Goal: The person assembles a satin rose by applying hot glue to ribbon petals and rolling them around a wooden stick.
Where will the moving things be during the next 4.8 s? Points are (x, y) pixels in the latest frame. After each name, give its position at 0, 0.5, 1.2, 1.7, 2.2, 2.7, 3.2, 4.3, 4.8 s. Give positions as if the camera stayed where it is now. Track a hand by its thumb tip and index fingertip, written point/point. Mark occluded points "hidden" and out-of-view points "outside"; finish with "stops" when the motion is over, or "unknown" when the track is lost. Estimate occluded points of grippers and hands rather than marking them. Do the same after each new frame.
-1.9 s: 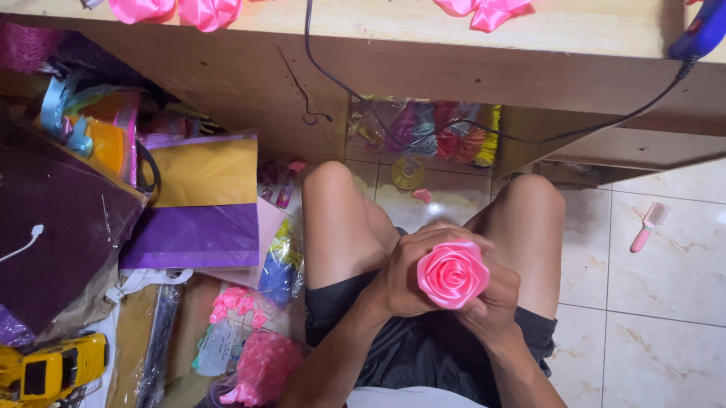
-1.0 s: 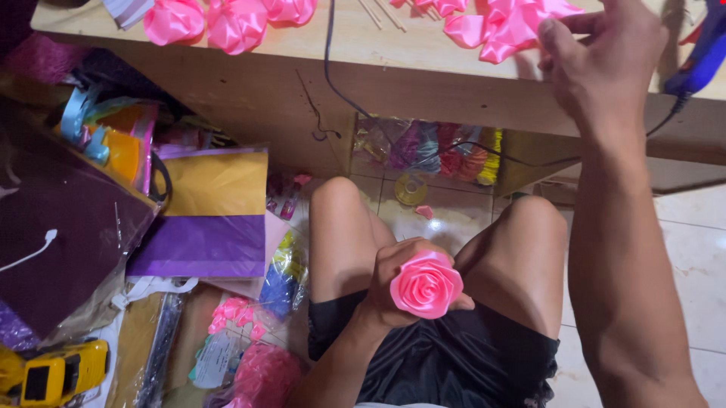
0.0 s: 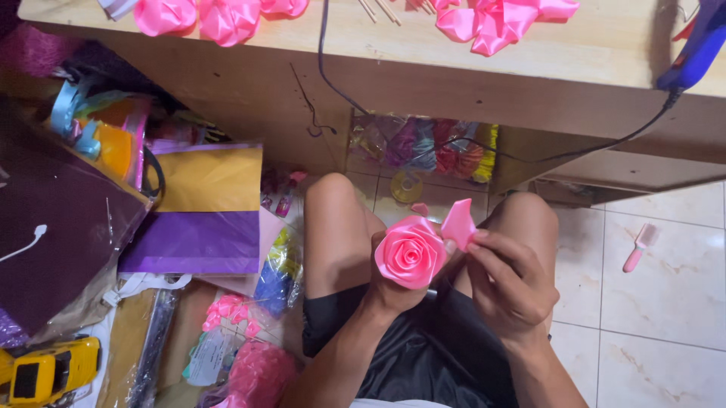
pink satin rose on a wooden stick: (410, 254) (400, 251) (373, 231) (375, 231) (380, 236) (387, 241) (391, 245) (422, 275) (428, 267)
pink ribbon petal: (458, 223) (451, 232) (424, 211) (426, 212) (432, 216) (439, 225) (441, 229) (469, 251) (463, 233)
blue hot glue gun: (698, 45) (722, 9) (565, 216) (520, 265) (519, 257) (530, 250) (536, 246) (698, 44) (681, 62)
left hand: (461, 254)/(449, 237) (448, 246)/(439, 231) (418, 233)/(407, 219) (417, 228)/(406, 213) (421, 234)/(411, 218) (428, 239)/(419, 223) (433, 243)/(426, 227) (448, 271)/(442, 257) (456, 256)/(448, 249)
right hand: (478, 251)/(472, 246) (672, 38)/(692, 29) (555, 248)/(554, 240) (516, 290)/(516, 286) (515, 283)/(518, 264) (523, 275)/(524, 270) (526, 273)/(531, 265) (687, 27)/(653, 44) (459, 269)/(468, 234)

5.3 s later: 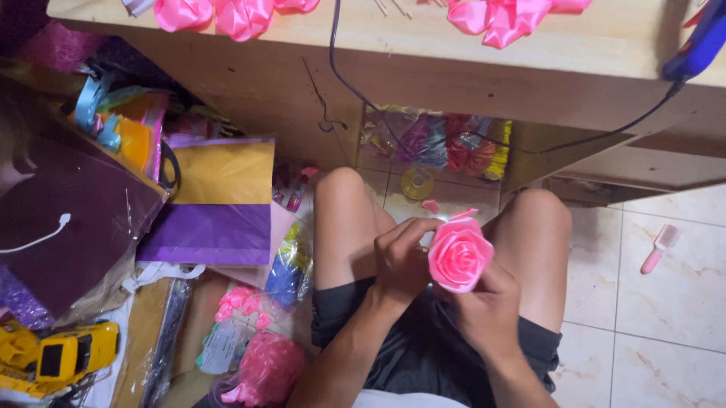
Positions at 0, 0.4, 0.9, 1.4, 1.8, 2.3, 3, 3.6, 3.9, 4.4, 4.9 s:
pink satin rose on a wooden stick: (459, 256) (676, 289) (510, 256) (480, 261) (479, 259) (478, 254) (472, 247) (465, 249) (477, 261) (455, 286) (459, 285)
pink ribbon petal: (463, 215) (444, 220) (438, 229) (449, 250) (449, 250) (450, 248) hidden hidden hidden hidden hidden
left hand: (445, 231)/(443, 229) (429, 230)/(430, 224) (438, 239)/(431, 235) (452, 258)/(446, 253) (456, 261)/(449, 254) (455, 262)/(450, 249) (468, 259)/(440, 233) (459, 251)/(431, 234) (461, 291)/(453, 223) (481, 294)/(496, 276) (488, 314)/(488, 267)
right hand: (437, 276)/(449, 280) (635, 304)/(599, 271) (494, 253)/(497, 264) (471, 264)/(477, 270) (468, 262)/(472, 271) (469, 263)/(471, 279) (466, 266)/(470, 291) (453, 267)/(461, 290) (462, 272)/(474, 286) (445, 300)/(453, 285) (473, 327)/(461, 306)

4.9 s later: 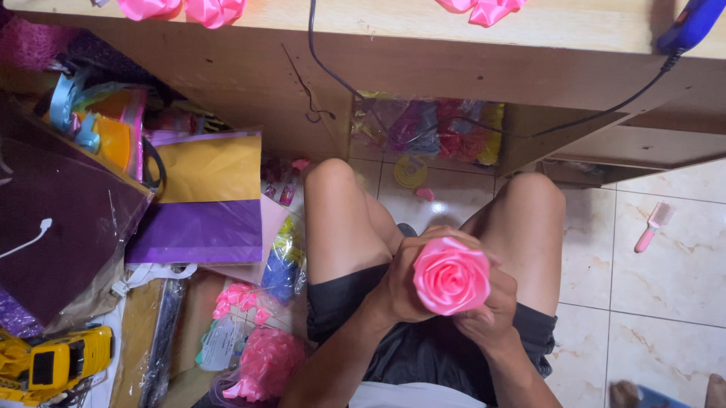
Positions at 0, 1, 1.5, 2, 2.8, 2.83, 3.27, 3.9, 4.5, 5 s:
pink satin rose on a wooden stick: (451, 275) (461, 274) (445, 284) (447, 281) (481, 180) (487, 166) (471, 148) (414, 172) (439, 209) (422, 222)
blue hot glue gun: (691, 25) (691, 25) (691, 25) (691, 25) (691, 25) (691, 25) (691, 25) (691, 25) outside (581, 167)
left hand: (480, 304)/(480, 257) (487, 311)/(483, 258) (476, 302)/(477, 273) (481, 306)/(469, 265) (455, 253)/(447, 213) (443, 243)/(436, 210) (416, 222)/(403, 212) (442, 269)/(456, 269) (396, 244)/(398, 235) (382, 210)/(371, 189)
right hand: (466, 318)/(454, 295) (457, 290)/(455, 282) (450, 276)/(448, 273) (459, 275)/(456, 276) (437, 258)/(429, 263) (439, 256)/(431, 257) (440, 254)/(430, 246) (437, 232)/(427, 248) outside (554, 206)/(558, 188)

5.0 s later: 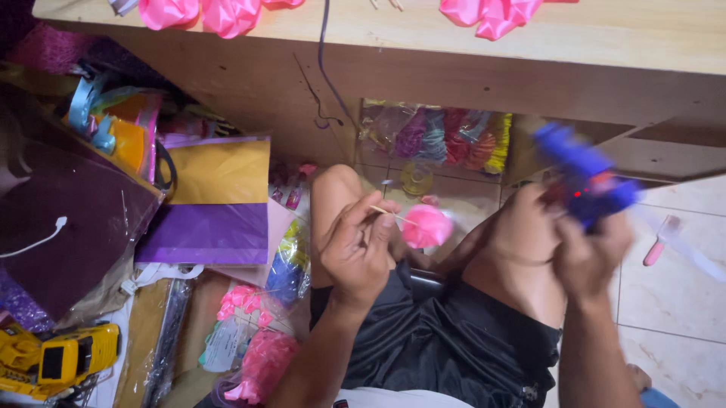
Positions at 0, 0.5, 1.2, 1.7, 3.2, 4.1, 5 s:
pink satin rose on a wooden stick: (425, 227) (411, 229) (414, 228) (413, 226) (413, 225) (410, 226) (405, 229)
blue hot glue gun: (584, 176) (474, 249) (465, 252) (464, 252) (462, 253) stops
left hand: (387, 214)/(377, 194) (401, 218)/(400, 208) (405, 225)/(406, 212) (404, 223)/(404, 212) (412, 225)/(404, 221) (414, 226)/(399, 222) (413, 221)/(393, 222)
right hand: (559, 215)/(563, 197) (484, 269)/(467, 272) (481, 271)/(461, 274) (479, 271)/(459, 275) stops

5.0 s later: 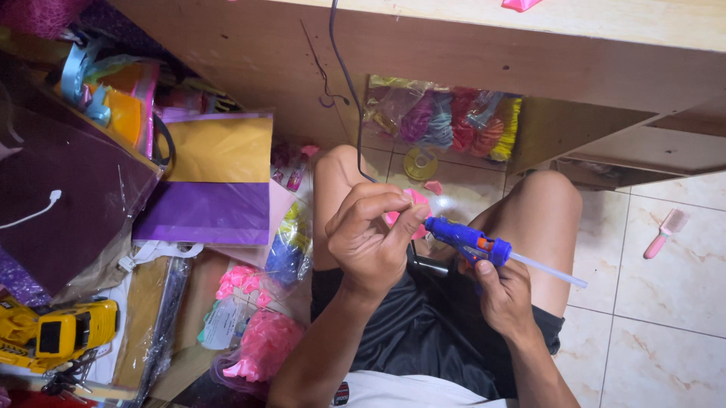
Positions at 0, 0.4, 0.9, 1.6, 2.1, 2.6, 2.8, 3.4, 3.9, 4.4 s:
pink satin rose on a wooden stick: (413, 213) (413, 218) (413, 220) (411, 216) (395, 145) outside outside outside stops
blue hot glue gun: (470, 243) (470, 245) (467, 247) (495, 241) (546, 236) (574, 230) (603, 221) outside outside outside
left hand: (426, 204)/(405, 203) (424, 203)/(402, 203) (422, 201)/(402, 201) (410, 198)/(395, 193) (356, 84)/(372, 88) unknown
right hand: (482, 261)/(463, 264) (481, 265)/(463, 265) (477, 265)/(461, 273) (505, 259)/(483, 252) (570, 253)/(523, 236) (603, 251)/(551, 229) (631, 242)/(577, 215) outside outside outside

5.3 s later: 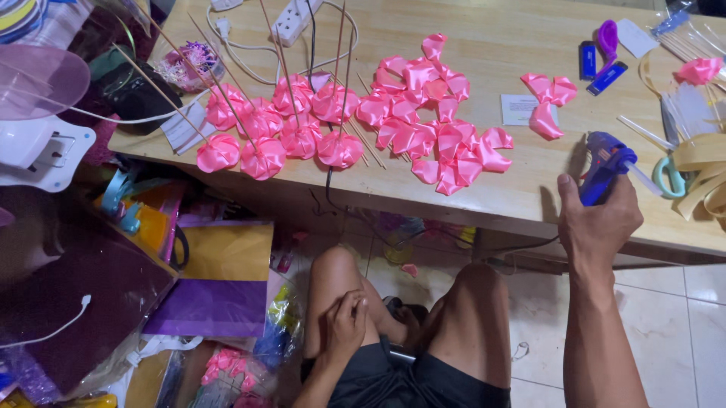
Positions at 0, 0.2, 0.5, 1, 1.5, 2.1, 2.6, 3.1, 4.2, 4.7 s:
blue hot glue gun: (606, 164) (607, 163) (607, 167) (607, 164) (621, 205) (476, 327) (479, 323) (482, 324) (466, 338) (568, 256)
pink ribbon petal: (455, 139) (455, 139) (455, 144) (415, 179) (408, 265) (411, 275) (417, 283) (420, 285) (410, 270) (415, 282)
left hand: (364, 300)/(365, 297) (384, 272)/(381, 269) (450, 170)/(446, 153) (422, 196)/(414, 185) (403, 277)/(399, 259) (411, 292)/(399, 262) (414, 293)/(410, 278) (418, 295)/(415, 279) (411, 281)/(403, 266) (413, 290)/(407, 278)
right hand: (569, 176)/(591, 182) (571, 174)/(592, 181) (575, 174)/(599, 165) (581, 173)/(595, 182) (590, 214)/(597, 204) (462, 335)/(460, 326) (464, 329)/(463, 328) (469, 329)/(470, 329) (456, 345)/(455, 343) (550, 259)/(544, 261)

